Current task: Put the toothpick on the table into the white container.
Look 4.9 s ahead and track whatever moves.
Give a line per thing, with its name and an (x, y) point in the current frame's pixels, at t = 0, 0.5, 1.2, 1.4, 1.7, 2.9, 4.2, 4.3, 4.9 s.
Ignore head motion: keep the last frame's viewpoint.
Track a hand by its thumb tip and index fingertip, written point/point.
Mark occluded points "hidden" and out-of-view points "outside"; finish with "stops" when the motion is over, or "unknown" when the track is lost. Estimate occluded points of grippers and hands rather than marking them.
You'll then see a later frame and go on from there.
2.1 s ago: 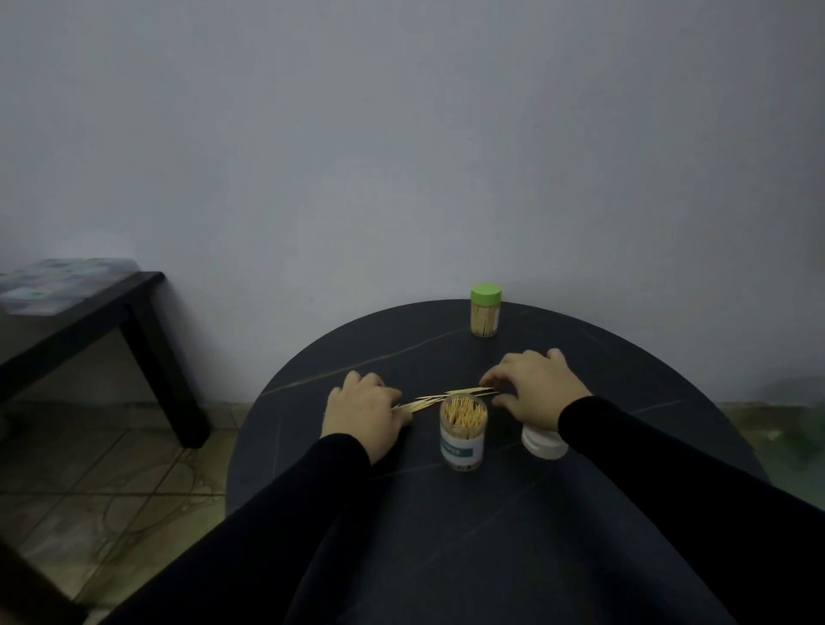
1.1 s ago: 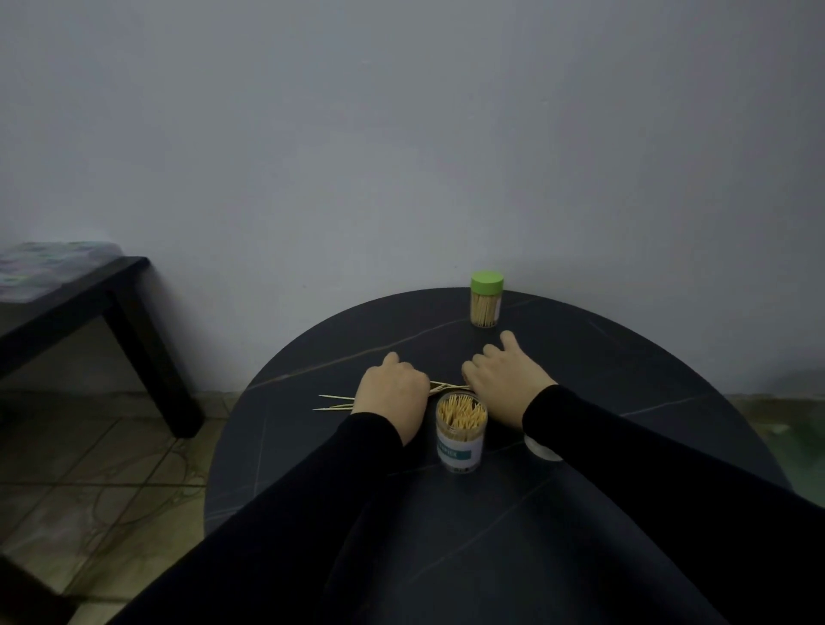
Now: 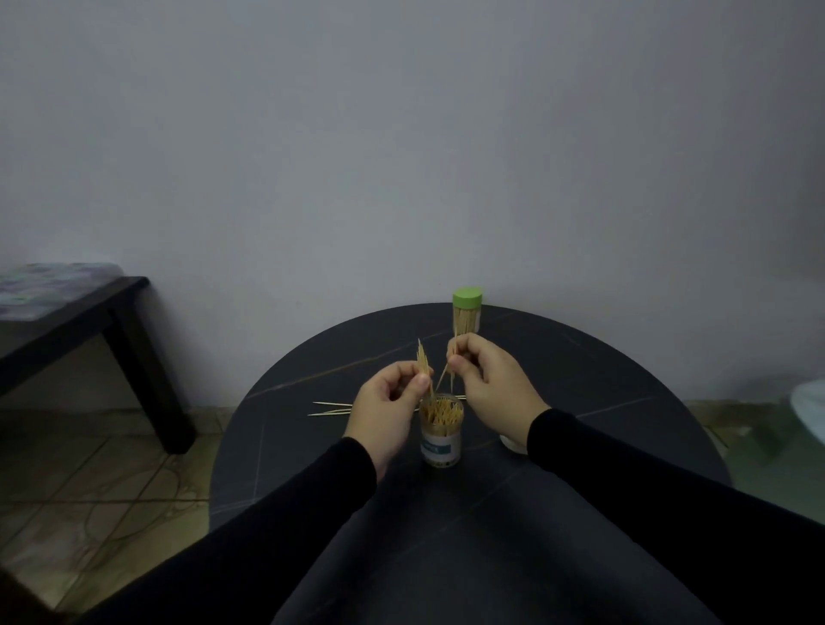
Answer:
thick bunch of toothpicks: (425, 367) (430, 387) hidden hidden hidden hidden hidden hidden hidden
small bunch of toothpicks: (449, 367) (449, 392) hidden hidden hidden hidden hidden hidden hidden
small bunch of toothpicks: hidden hidden hidden hidden hidden (403, 406) (405, 356) (418, 362) (433, 394)
thin bunch of toothpicks: hidden hidden (477, 398) (477, 398) (477, 398) (477, 398) (454, 366) (455, 356) (442, 394)
left hand: (425, 376)/(434, 370) (430, 399)/(433, 389) (462, 387)/(459, 349) (445, 385)/(442, 346) (463, 410)/(460, 379) (407, 405)/(398, 385) (401, 352)/(408, 349) (416, 356)/(419, 346) (434, 397)/(434, 392)
right hand: (449, 359)/(443, 364) (441, 388)/(441, 389) (437, 443)/(430, 402) (437, 441)/(431, 399) (443, 445)/(438, 425) (457, 408)/(445, 381) (466, 369)/(450, 364) (458, 357)/(447, 357) (431, 387)/(431, 389)

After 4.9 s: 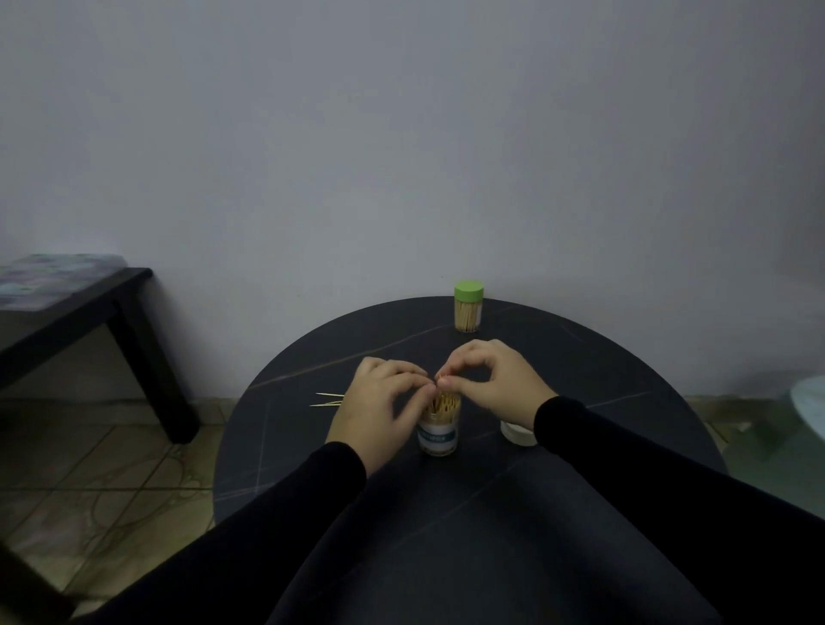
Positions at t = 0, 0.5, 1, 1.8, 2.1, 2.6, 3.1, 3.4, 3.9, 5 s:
clear toothpick container with white and blue label: (438, 424) (441, 423) (436, 423) (436, 423) (436, 423) (436, 423) (436, 423) (436, 423) (438, 420) (445, 402)
few loose toothpicks: (329, 399) (329, 399) (329, 399) (362, 394) (372, 402) (378, 409) (401, 375) (421, 379) (438, 400) hidden
single toothpick: hidden hidden hidden (434, 377) (443, 358) (427, 388) (430, 369) (440, 378) hidden hidden
left hand: (434, 389)/(435, 383) (450, 418)/(449, 382) (330, 399)/(342, 364) (354, 385)/(349, 385) (364, 393)/(364, 387) (383, 391)/(380, 391) (399, 369)/(410, 363) (416, 350)/(424, 344) (436, 382)/(443, 370) (429, 377)/(446, 364)
right hand: (432, 378)/(431, 381) (440, 419)/(431, 391) (440, 383)/(432, 375) (444, 371)/(440, 378) (453, 357)/(446, 366) (433, 378)/(435, 384) (433, 374)/(431, 376) (438, 380)/(439, 384) (429, 425)/(430, 376) (431, 399)/(438, 370)

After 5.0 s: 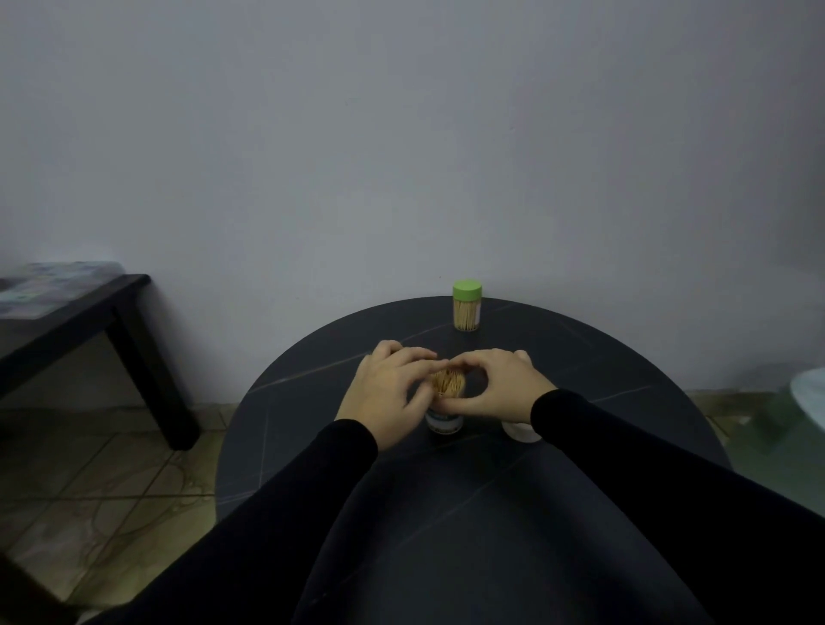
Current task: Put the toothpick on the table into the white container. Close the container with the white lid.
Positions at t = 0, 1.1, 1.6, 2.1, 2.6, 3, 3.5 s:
clear toothpick container with white and blue label: (446, 401) (493, 367) (476, 381) (465, 384) (463, 380) (432, 336) (434, 307)
white round lid: (521, 430) (503, 418) (455, 350) (466, 353) (462, 354) (430, 317) (433, 291)
left hand: (430, 376)/(447, 363) (519, 428)/(496, 408) (469, 357)/(456, 335) (482, 361)/(464, 335) (483, 377)/(448, 329) (451, 339)/(421, 321) (444, 311)/(424, 295)
right hand: (432, 397)/(438, 368) (479, 366)/(496, 342) (463, 369)/(479, 355) (463, 374)/(468, 369) (470, 386)/(473, 364) (470, 333)/(479, 311) (454, 317)/(465, 298)

